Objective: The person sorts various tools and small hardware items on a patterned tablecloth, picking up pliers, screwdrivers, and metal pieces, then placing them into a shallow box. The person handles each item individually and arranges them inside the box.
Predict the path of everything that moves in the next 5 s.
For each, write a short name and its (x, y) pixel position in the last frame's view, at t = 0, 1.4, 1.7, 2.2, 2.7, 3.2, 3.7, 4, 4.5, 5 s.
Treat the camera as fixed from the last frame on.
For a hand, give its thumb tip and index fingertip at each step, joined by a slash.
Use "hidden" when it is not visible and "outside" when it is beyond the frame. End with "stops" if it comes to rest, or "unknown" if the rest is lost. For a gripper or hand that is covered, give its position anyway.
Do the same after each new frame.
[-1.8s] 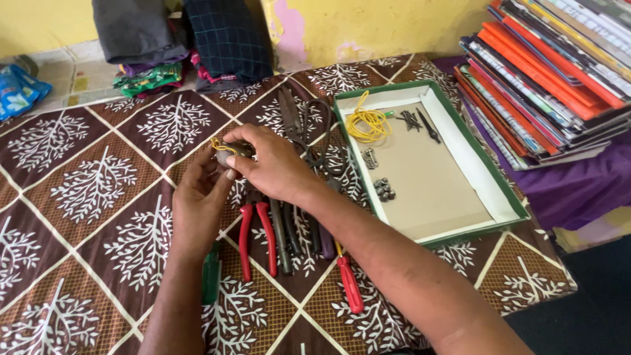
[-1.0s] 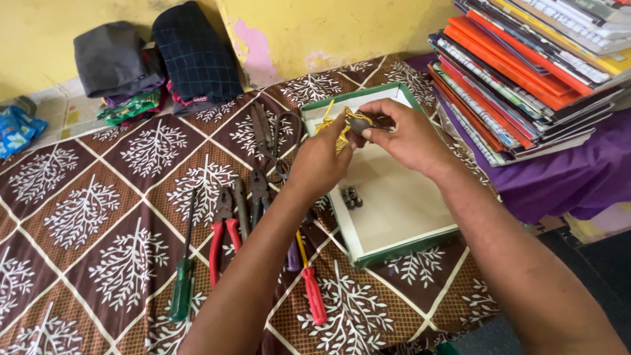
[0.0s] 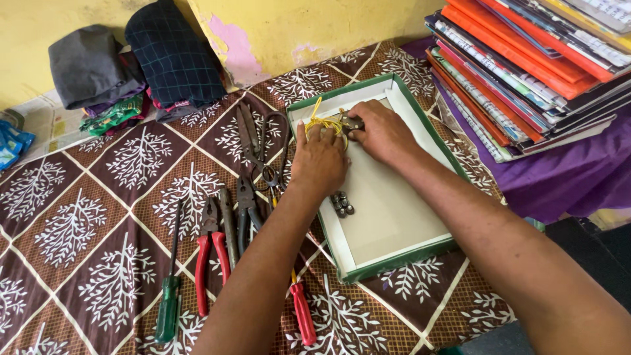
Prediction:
small round metal motor with yellow leads: (354, 124) (343, 118) stops
bent S-shaped iron hook: (286, 138) (286, 138) (286, 138) (286, 138) (286, 138) (272, 130) (262, 124) (252, 119) (239, 137) (215, 148)
left hand: (348, 159)/(336, 139) (337, 149)/(332, 132) (337, 145)/(334, 129) (260, 146)/(261, 133) (252, 184)/(246, 169) (245, 188)/(240, 175) (241, 191)/(236, 182) (240, 192)/(233, 181) (196, 155)/(219, 148) (193, 161)/(212, 144)
right hand: (352, 136)/(353, 115) (347, 132)/(347, 113) (344, 128)/(340, 118) (299, 141)/(289, 132) (285, 180)/(271, 167) (278, 158)/(274, 156) (273, 152)/(276, 138) (265, 147)/(269, 124) (238, 153)/(233, 130) (220, 210)/(216, 173)

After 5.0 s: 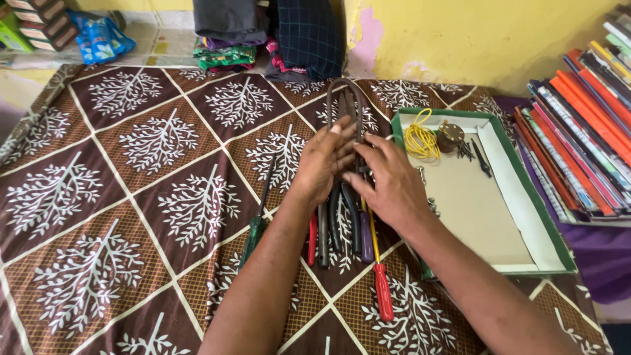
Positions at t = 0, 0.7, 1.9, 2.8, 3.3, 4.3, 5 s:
bent S-shaped iron hook: (359, 123) (382, 142) (410, 141) (329, 158) (348, 160) (338, 156) (476, 182)
left hand: (336, 127)/(347, 119) (360, 130)/(321, 104) (359, 145)/(351, 163) (271, 122)/(273, 99) (306, 109)/(329, 99) (299, 111)/(321, 105) (473, 175)/(448, 134)
right hand: (348, 178)/(361, 145) (411, 147)/(397, 139) (482, 126)/(446, 127) (381, 199)/(364, 155) (361, 193)/(377, 166) (360, 201)/(372, 159) (487, 211)/(505, 183)

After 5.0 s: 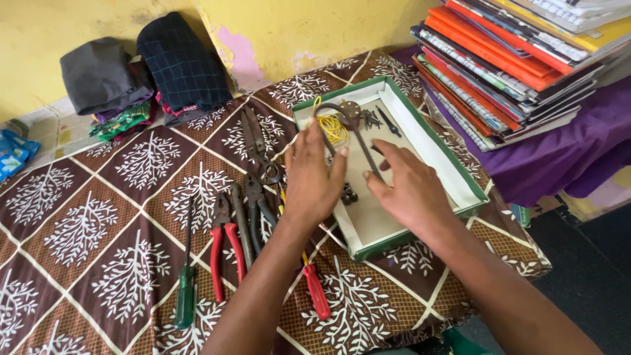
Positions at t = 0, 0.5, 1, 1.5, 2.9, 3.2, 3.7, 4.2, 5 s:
bent S-shaped iron hook: (364, 148) (389, 166) (390, 168) (383, 163) (373, 161) stops
rusty scissor half with dark blade: (251, 140) (251, 140) (251, 140) (251, 140) (251, 140) (251, 140) (251, 140) (221, 150) (222, 136)
rusty scissor half with pivot bolt: (256, 140) (256, 140) (256, 140) (256, 140) (256, 140) (256, 140) (256, 140) (242, 137) (255, 140)
left hand: (343, 148)/(309, 118) (370, 174)/(350, 150) (374, 174)/(352, 153) (374, 179)/(348, 148) (246, 180)/(242, 175) (244, 183)/(234, 176) (237, 183)/(233, 181) (206, 160)/(226, 164) (210, 170)/(220, 156)
right hand: (367, 176)/(376, 142) (394, 190)/(404, 163) (390, 184)/(401, 157) (386, 185)/(395, 165) (305, 171)/(301, 163) (269, 167)/(267, 160) (266, 162)/(269, 159) (238, 156)/(236, 161) (255, 171)/(267, 158)

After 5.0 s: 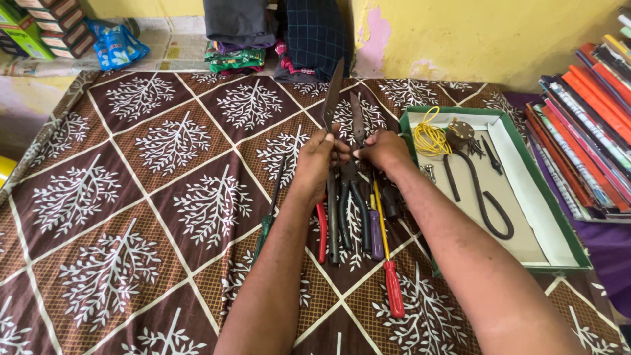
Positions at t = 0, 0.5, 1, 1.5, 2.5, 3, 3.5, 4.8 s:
rusty scissor half with dark blade: (329, 110) (334, 101) (344, 107) (344, 107) (353, 111) (352, 111) (351, 116) (329, 107)
rusty scissor half with pivot bolt: (358, 126) (368, 125) (361, 111) (361, 113) (366, 113) (348, 94) (345, 100) (319, 97)
left hand: (330, 137)/(341, 128) (330, 129)/(348, 131) (351, 133)/(363, 141) (355, 132)/(365, 144) (365, 138)/(371, 151) (351, 132)/(364, 137) (348, 134)/(360, 142) (331, 128)/(342, 126)
right hand: (357, 155)/(370, 148) (376, 135)/(373, 136) (382, 143)/(385, 136) (380, 146)/(384, 141) (384, 145)/(388, 139) (383, 149)/(385, 140) (381, 150)/(383, 141) (357, 171)/(361, 150)

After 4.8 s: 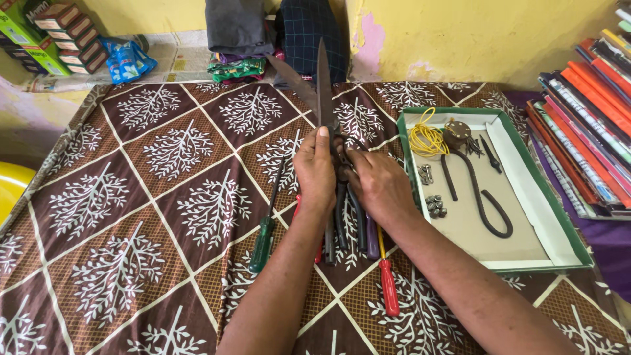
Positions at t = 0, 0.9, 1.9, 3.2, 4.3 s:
rusty scissor half with dark blade: (324, 110) (338, 108) (328, 110) (329, 103) (325, 114)
rusty scissor half with pivot bolt: (312, 101) (325, 95) (315, 104) (342, 111) (345, 118)
left hand: (323, 130)/(334, 128) (337, 132)/(347, 129) (327, 130)/(337, 124) (324, 126)/(335, 119) (335, 130)/(342, 138)
right hand: (349, 172)/(353, 151) (361, 168)/(369, 158) (358, 159)/(359, 149) (368, 149)/(367, 148) (369, 152)/(362, 153)

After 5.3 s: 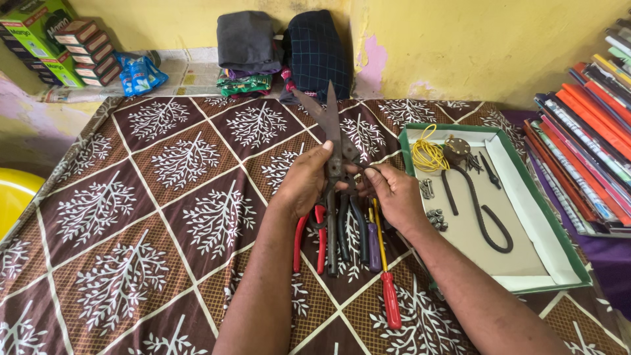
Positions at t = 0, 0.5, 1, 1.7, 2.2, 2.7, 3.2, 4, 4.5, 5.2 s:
rusty scissor half with dark blade: (334, 140) (338, 141) (334, 136) (323, 134) (315, 142) (314, 137) (381, 146) (532, 195) (520, 208) (519, 212)
rusty scissor half with pivot bolt: (344, 142) (329, 134) (321, 130) (310, 137) (311, 142) (312, 137) (379, 146) (528, 195) (518, 208) (516, 212)
left hand: (329, 142)/(348, 153) (335, 143)/(350, 149) (333, 142)/(346, 143) (326, 143)/(335, 138) (329, 143)/(338, 146) (328, 139)/(337, 144) (391, 154)/(396, 160) (521, 224)/(510, 210) (515, 262)/(510, 230) (515, 262)/(507, 222)
right hand: (367, 172)/(360, 171) (365, 174)/(361, 173) (372, 171)/(373, 160) (351, 206)/(359, 165) (358, 194)/(362, 183) (355, 194)/(360, 172) (392, 207)/(411, 152) (537, 234)/(553, 198) (533, 240)/(538, 212) (538, 233)/(538, 220)

